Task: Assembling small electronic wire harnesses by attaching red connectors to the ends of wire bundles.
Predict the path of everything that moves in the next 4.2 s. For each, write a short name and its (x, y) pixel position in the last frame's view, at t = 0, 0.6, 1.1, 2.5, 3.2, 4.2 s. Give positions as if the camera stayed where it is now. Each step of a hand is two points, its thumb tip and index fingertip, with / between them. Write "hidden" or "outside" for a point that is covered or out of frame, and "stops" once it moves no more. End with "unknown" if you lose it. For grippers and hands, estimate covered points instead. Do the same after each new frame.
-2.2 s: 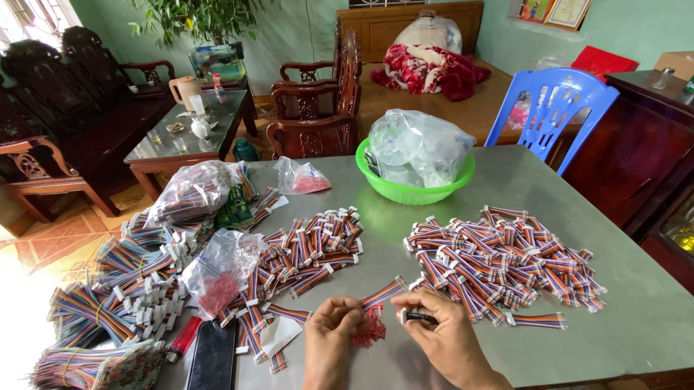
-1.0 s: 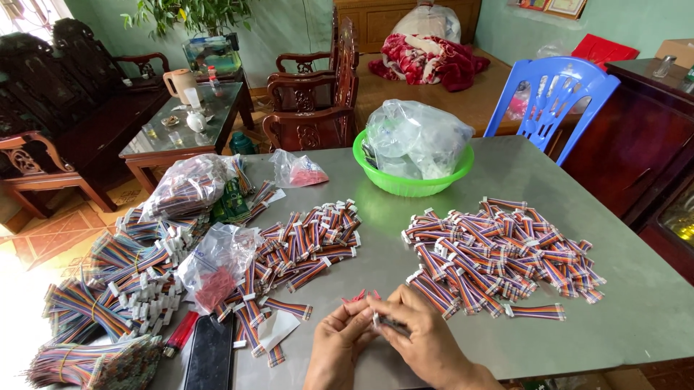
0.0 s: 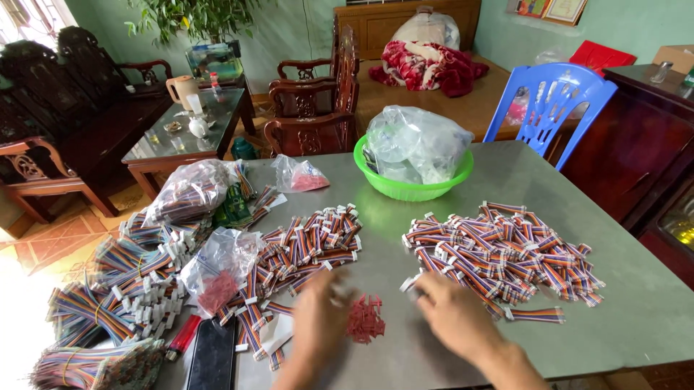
small black hand tool: (415, 287) (388, 307) (399, 298) (405, 324) (402, 324) (387, 317)
short multicolored ribbon cable: hidden (337, 265) (357, 276) (386, 313) (382, 317) (378, 311)
left hand: (354, 293)/(349, 275) (319, 265)/(323, 255) (328, 287)/(330, 275) (373, 316)/(373, 306) (377, 318)/(383, 310) (373, 315)/(371, 307)
right hand: (421, 299)/(419, 293) (385, 314)/(379, 304) (396, 303)/(386, 299) (390, 321)/(382, 308) (380, 322)/(378, 313) (385, 320)/(393, 327)

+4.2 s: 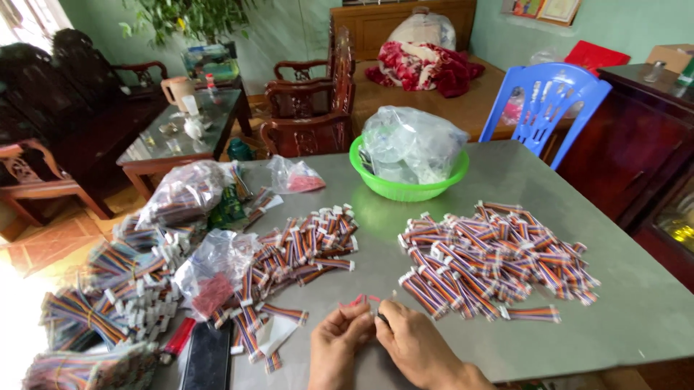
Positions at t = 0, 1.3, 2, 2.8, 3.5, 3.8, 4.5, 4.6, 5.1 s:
small black hand tool: (383, 317) (410, 291) (429, 273) (393, 321) (385, 319) (409, 292) (385, 290) (388, 288) (382, 306)
short multicolored ribbon cable: (333, 264) hidden (355, 272) (377, 314) (377, 315) hidden hidden hidden hidden
short multicolored ribbon cable: hidden hidden hidden hidden hidden hidden hidden (330, 260) (350, 285)
left hand: (369, 316)/(367, 307) (347, 272)/(356, 266) (330, 279)/(335, 264) (369, 315)/(373, 306) (372, 317)/(373, 312) (351, 297)/(355, 275) (340, 273)/(341, 267) (333, 277)/(334, 271) (332, 303)/(328, 292)
right hand: (381, 321)/(389, 327) (406, 299)/(402, 298) (425, 277)/(416, 269) (376, 326)/(366, 300) (384, 321)/(393, 329) (404, 299)/(412, 300) (378, 293)/(387, 299) (383, 293)/(393, 300) (390, 310)/(384, 307)

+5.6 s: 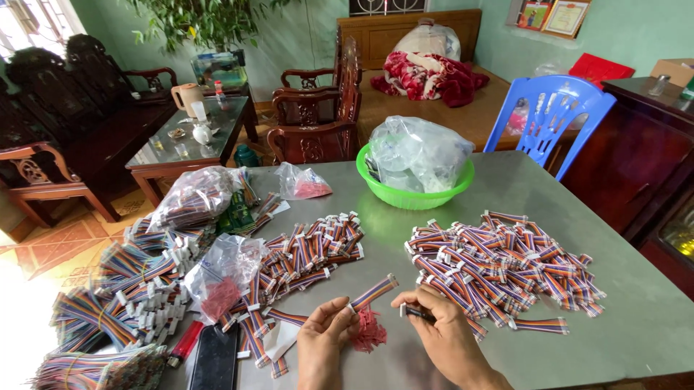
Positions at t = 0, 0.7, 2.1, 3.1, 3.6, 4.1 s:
small black hand tool: (415, 312) (401, 331) (429, 291) (421, 316) (403, 333) (404, 317)
short multicolored ribbon cable: (373, 292) (381, 323) hidden hidden hidden hidden
short multicolored ribbon cable: hidden hidden hidden (377, 301) (383, 319) (386, 317)
left hand: (349, 310)/(345, 301) (373, 324)/(373, 316) (319, 279)/(320, 268) (351, 307)/(351, 297) (372, 320)/(372, 313) (376, 320)/(376, 313)
right hand: (408, 314)/(394, 309) (380, 331)/(378, 316) (418, 301)/(420, 283) (411, 318)/(405, 308) (408, 334)/(387, 311) (394, 324)/(398, 329)

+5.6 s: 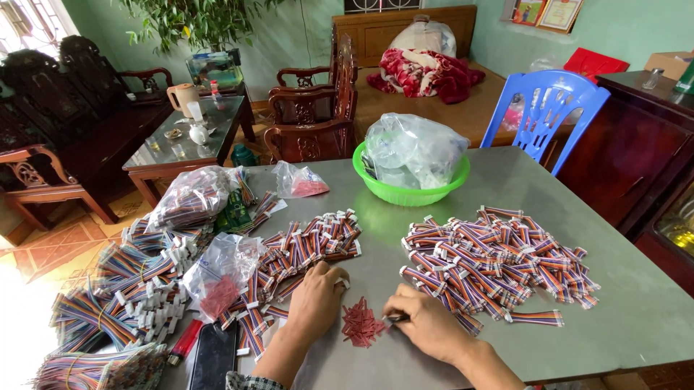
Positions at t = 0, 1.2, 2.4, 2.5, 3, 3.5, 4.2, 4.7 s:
small black hand tool: (396, 316) (406, 317) (391, 315) (389, 316) (420, 290) (426, 299) (423, 315) (405, 327)
short multicolored ribbon cable: (340, 282) (377, 291) (380, 316) (380, 314) hidden hidden hidden hidden
loose bunch of ribbon cables: (316, 242) (316, 242) (316, 242) (316, 242) (316, 242) (315, 242) (305, 260) (306, 261)
left hand: (340, 281)/(345, 278) (355, 305)/(354, 296) (374, 316)/(374, 309) (376, 317)/(374, 310) (390, 282)/(384, 266) (356, 263)/(354, 249) (341, 279)/(334, 268) (333, 251)/(334, 246)
right hand: (390, 324)/(385, 319) (397, 314)/(383, 297) (390, 317)/(405, 327) (389, 317)/(402, 328) (421, 296)/(418, 285) (415, 312)/(416, 301) (405, 328)/(409, 326) (409, 324)/(412, 326)

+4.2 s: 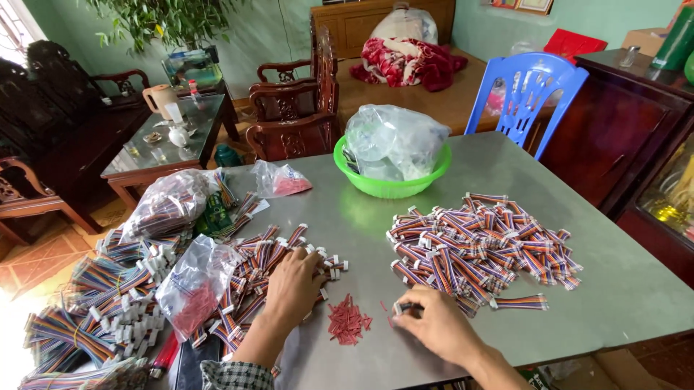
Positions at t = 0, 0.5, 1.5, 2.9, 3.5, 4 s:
small black hand tool: (409, 308) (392, 320) (386, 328) (400, 284) (385, 310) (408, 299)
loose bunch of ribbon cables: (285, 261) (283, 263) (272, 267) stops
left hand: (326, 277)/(318, 266) (313, 250)/(315, 244) (359, 313)/(360, 304) (349, 304)/(358, 281) (319, 267)/(323, 274) (334, 284)/(329, 273)
right hand: (392, 321)/(396, 319) (396, 318)/(399, 319) (378, 314)/(367, 304) (401, 294)/(397, 287) (384, 316)/(387, 309) (399, 302)/(390, 299)

